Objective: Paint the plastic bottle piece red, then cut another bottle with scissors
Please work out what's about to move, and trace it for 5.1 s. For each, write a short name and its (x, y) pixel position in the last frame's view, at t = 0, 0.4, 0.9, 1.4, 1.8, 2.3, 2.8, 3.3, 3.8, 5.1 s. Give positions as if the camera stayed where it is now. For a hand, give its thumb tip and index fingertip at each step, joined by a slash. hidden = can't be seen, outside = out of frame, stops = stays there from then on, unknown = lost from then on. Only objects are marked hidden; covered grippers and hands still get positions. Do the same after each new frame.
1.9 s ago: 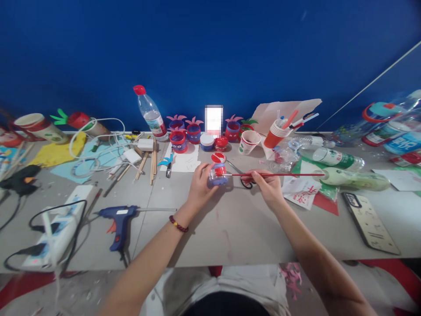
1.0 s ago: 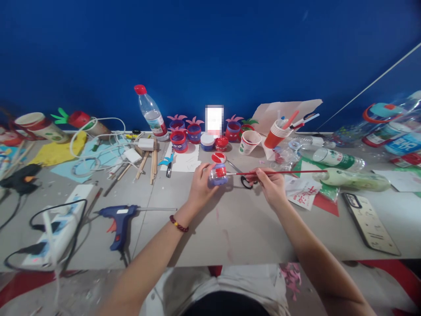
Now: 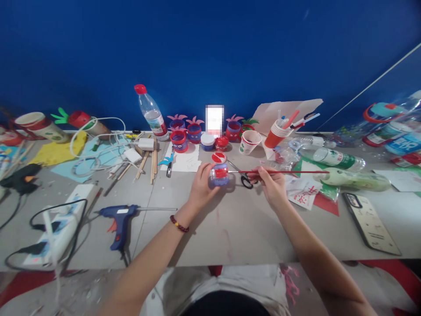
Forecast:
right hand: (259, 167)/(254, 171) (253, 170)/(247, 174) (260, 165)/(255, 169) (256, 169)/(250, 173) (254, 170)/(248, 174) (262, 164)/(257, 169) (252, 170)/(247, 175) (260, 166)/(255, 170) (253, 171)/(247, 175) (252, 173)/(247, 174)

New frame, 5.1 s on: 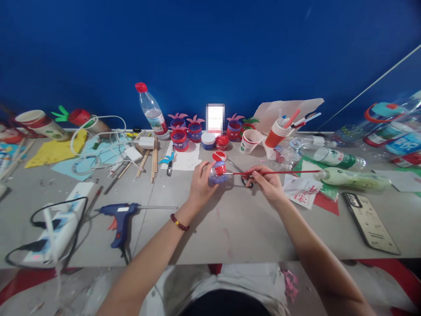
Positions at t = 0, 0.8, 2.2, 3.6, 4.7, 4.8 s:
right hand: (253, 171)/(248, 173) (253, 173)/(250, 173) (252, 175)/(249, 175) (255, 173)/(251, 174) (259, 171)/(257, 172) (260, 170)/(258, 171)

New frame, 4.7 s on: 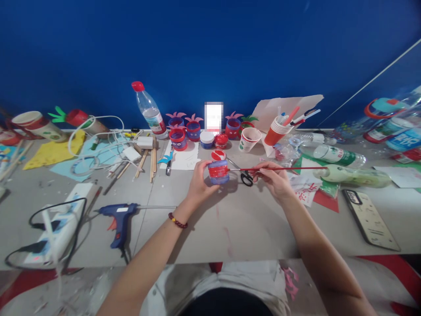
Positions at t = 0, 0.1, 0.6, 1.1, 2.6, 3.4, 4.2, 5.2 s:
long red paintbrush: (277, 169) (278, 169) (274, 172) (278, 169) (272, 174) (279, 170) (273, 172) (268, 176)
right hand: (258, 169)/(256, 170) (259, 169)/(257, 169) (256, 171)/(253, 172) (257, 169)/(255, 170) (252, 174)/(248, 174) (257, 169)/(255, 170) (253, 172)/(250, 173) (247, 176)/(243, 177)

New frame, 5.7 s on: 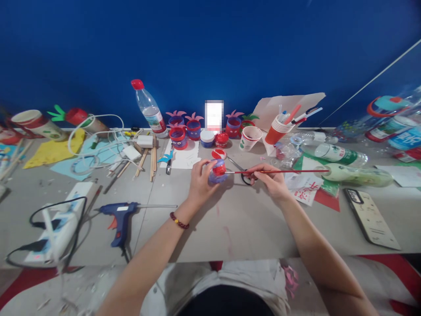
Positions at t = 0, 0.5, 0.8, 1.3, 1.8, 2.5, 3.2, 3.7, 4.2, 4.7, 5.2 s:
long red paintbrush: (275, 171) (280, 167) (276, 170) (271, 174) (277, 170) (279, 167) (287, 171) (290, 191) (290, 197) (290, 180) (292, 185)
right hand: (252, 172)/(249, 173) (259, 167)/(257, 168) (258, 169)/(254, 169) (248, 174)/(245, 174) (254, 170)/(251, 171) (261, 166)/(258, 167) (261, 168)/(259, 167) (253, 179)/(247, 179) (249, 185)/(242, 187) (255, 175)/(250, 176) (256, 175)/(251, 175)

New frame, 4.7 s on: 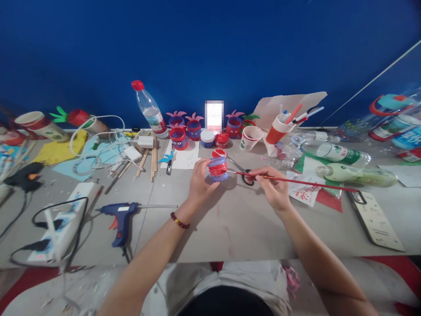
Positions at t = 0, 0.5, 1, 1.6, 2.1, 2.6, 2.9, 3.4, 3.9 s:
long red paintbrush: (290, 181) (292, 185) (285, 204) (297, 165) (255, 115) (245, 122) (244, 122) (244, 125) (251, 118)
right hand: (255, 175)/(250, 176) (257, 175)/(251, 176) (246, 190)/(238, 190) (258, 158)/(252, 154) (235, 122)/(231, 124) (233, 129)/(227, 133) (234, 130)/(230, 133) (232, 130)/(227, 134) (234, 127)/(231, 129)

